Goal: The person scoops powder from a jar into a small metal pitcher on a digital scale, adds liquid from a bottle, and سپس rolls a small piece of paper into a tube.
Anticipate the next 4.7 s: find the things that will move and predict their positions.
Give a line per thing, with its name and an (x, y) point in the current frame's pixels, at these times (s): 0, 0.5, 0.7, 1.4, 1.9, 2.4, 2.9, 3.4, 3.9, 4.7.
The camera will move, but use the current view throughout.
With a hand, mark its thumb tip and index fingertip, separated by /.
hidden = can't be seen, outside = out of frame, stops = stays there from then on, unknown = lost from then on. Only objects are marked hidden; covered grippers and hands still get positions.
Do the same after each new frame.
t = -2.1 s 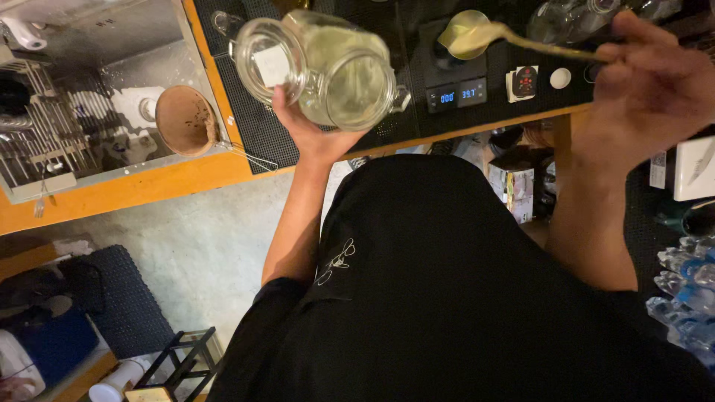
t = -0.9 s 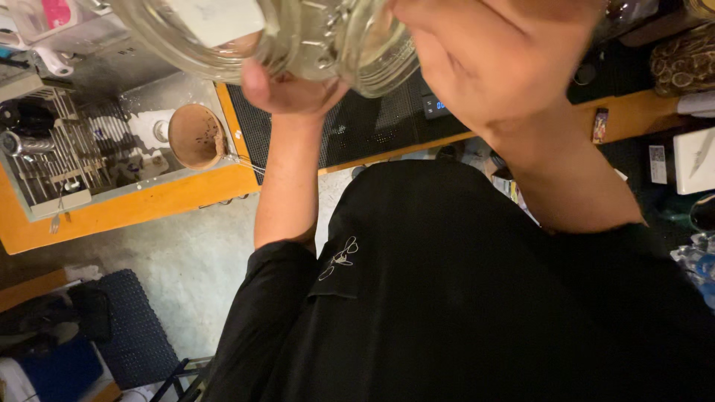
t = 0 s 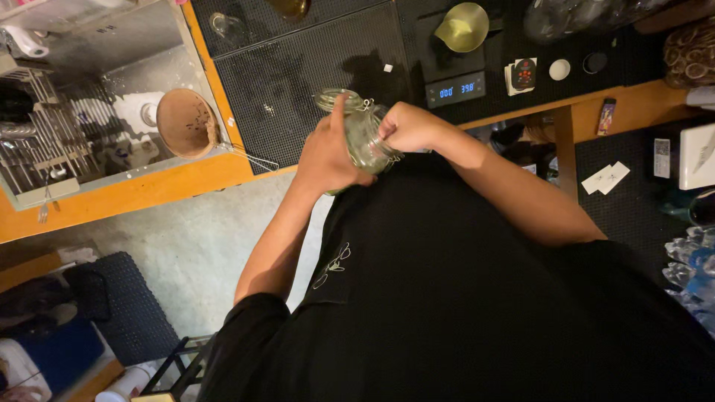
glass clip-top jar: (363, 140) (372, 91) (384, 69) (369, 75) (360, 79) (358, 49) (318, 49) (323, 50) (348, 114) (374, 96)
long gold spoon: hidden (394, 93) (414, 67) (508, 20) (498, 21) (478, 68) (401, 101) hidden hidden (404, 89)
left hand: (370, 183)/(340, 93) (387, 135)/(338, 47) (395, 113)/(346, 22) (389, 117)/(320, 43) (384, 116)/(306, 60) (395, 94)/(300, 75) (195, 134)/outside (244, 114)/outside (369, 159)/(310, 60) (385, 140)/(332, 45)
right hand: (384, 149)/(382, 145) (407, 89)/(404, 79) (443, 59)/(441, 47) (546, 22)/(554, 9) (542, 42)/(516, 42) (571, 80)/(586, 55) (434, 173)/(441, 164) (426, 64)/(412, 69) (366, 119)/(368, 118) (422, 79)/(419, 68)

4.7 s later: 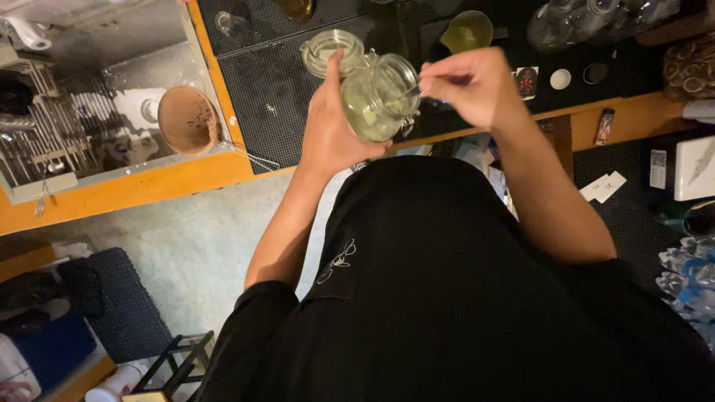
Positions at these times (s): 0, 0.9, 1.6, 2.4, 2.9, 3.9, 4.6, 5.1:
glass clip-top jar: (378, 98) (386, 88) (368, 57) (314, 45) (340, 65) (377, 111) (359, 92) (354, 95)
long gold spoon: (407, 93) (494, 34) (460, 98) hidden hidden (420, 98) (483, 43) (491, 52)
left hand: (387, 142)/(337, 47) (399, 132)/(335, 54) (396, 108)/(301, 84) (197, 124)/outside (365, 99)/(268, 37) (378, 161)/(354, 56) (384, 126)/(309, 79) (381, 133)/(294, 79)
right hand: (425, 84)/(423, 73) (524, 43)/(518, 39) (546, 110)/(528, 120) (454, 113)/(457, 101) (415, 64)/(391, 65) (457, 84)/(457, 73) (508, 59)/(506, 54) (543, 49)/(544, 35)

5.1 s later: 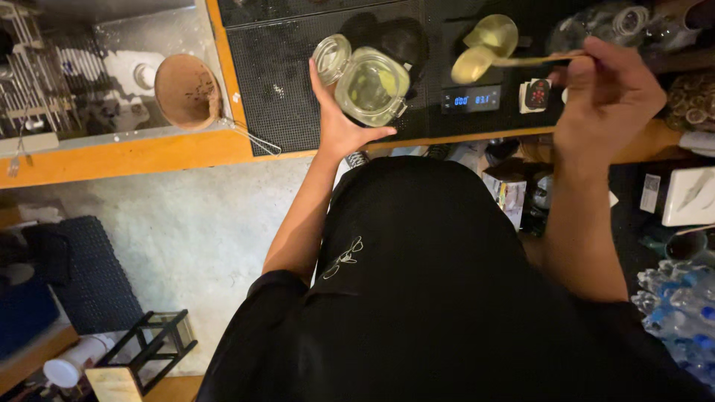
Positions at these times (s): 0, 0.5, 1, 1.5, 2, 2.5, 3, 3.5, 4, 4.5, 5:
glass clip-top jar: (371, 87) (366, 89) (364, 92) (363, 64) outside (379, 77) (369, 123) (402, 91) (392, 93) (396, 83) (393, 35)
long gold spoon: (523, 61) (378, 90) (373, 91) (390, 126) hidden hidden hidden (462, 69) (526, 41) (509, 79) (462, 76)
left hand: (394, 129)/(311, 62) (398, 133)/(314, 60) (392, 138)/(318, 68) (378, 148)/(319, 68) (263, 58)/outside (385, 122)/(342, 16) (376, 167)/(348, 68) (406, 141)/(370, 43) (405, 141)/(356, 56) (408, 126)/(345, 64) (267, 100)/(218, 1)
right hand: (576, 65)/(579, 52) (401, 77)/(402, 75) (381, 94)/(382, 86) (409, 160)/(415, 166) (460, 149)/(442, 139) (407, 92)/(404, 78) (399, 112)/(394, 105) (509, 61)/(510, 55) (558, 60)/(564, 54) (595, 102)/(588, 115) (498, 176)/(490, 154)

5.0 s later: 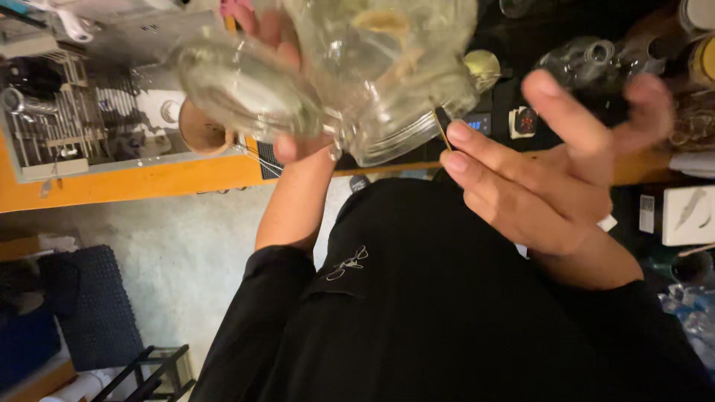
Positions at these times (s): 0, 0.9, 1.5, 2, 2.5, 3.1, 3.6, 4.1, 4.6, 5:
glass clip-top jar: (380, 61) (363, 78) (366, 151) (379, 122) (382, 115) (385, 80) (378, 67) (377, 82) (373, 141) (379, 123)
long gold spoon: (422, 78) (386, 86) (381, 153) (494, 74) (503, 72) (429, 97) (405, 126) (390, 144) (380, 157) (425, 97)
left hand: (271, 113)/(236, 37) (385, 118)/(319, 36) (364, 190)/(358, 105) (386, 168)/(353, 81) (395, 156)/(347, 80) (384, 124)/(325, 61) (311, 101)/(313, 20) (390, 116)/(340, 45) (372, 178)/(359, 84) (377, 169)/(356, 73)
right hand: (458, 160)/(451, 142) (392, 89)/(389, 85) (399, 139)/(395, 134) (542, 69)/(544, 68) (538, 92)/(522, 98) (479, 150)/(463, 133) (448, 99)/(435, 77) (411, 86)/(404, 87) (393, 133)/(389, 130) (458, 79)/(456, 76)

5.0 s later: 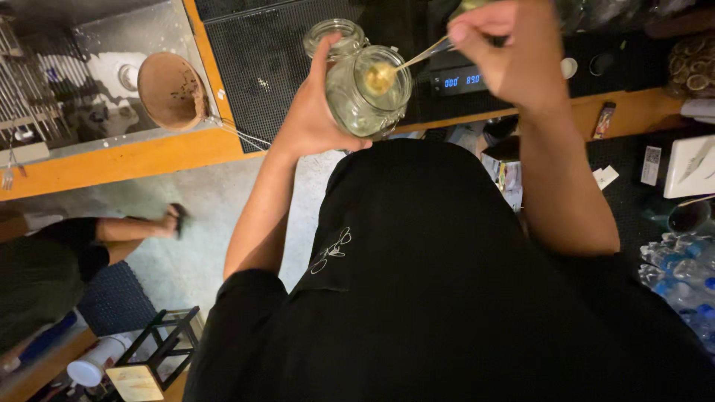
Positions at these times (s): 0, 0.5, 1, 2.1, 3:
glass clip-top jar: (366, 92) (360, 58) (354, 70) (360, 65) (370, 67)
long gold spoon: (418, 58) (523, 1) (492, 14) hidden hidden
left hand: (367, 144)/(335, 32) (385, 97)/(306, 34) (382, 113)/(296, 57) (328, 74)/(328, 46) (377, 68)/(389, 46)
right hand: (457, 34)/(454, 31) (582, 13)/(582, 16) (557, 21)/(545, 33) (396, 74)/(384, 67) (391, 101)/(402, 78)

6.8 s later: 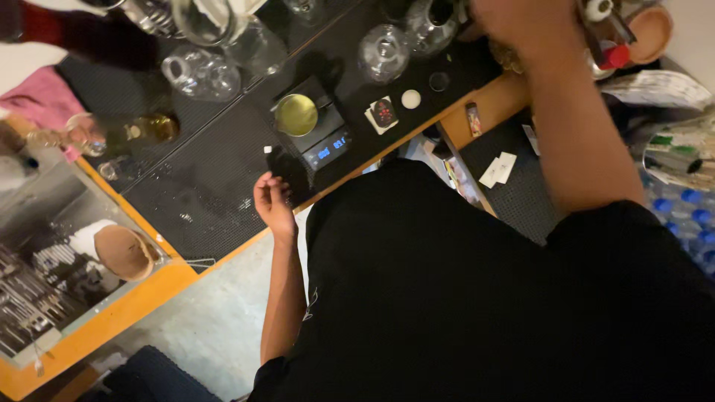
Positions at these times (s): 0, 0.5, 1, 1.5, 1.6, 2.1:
small shaker bottle with metal lid: hidden hidden (301, 108) (300, 219) (303, 217) (290, 182)
left hand: (274, 181)/(271, 175) (270, 222)/(265, 215) (271, 204)/(264, 192) (313, 226)/(282, 194) (312, 227)/(284, 204) (307, 194)/(269, 176)

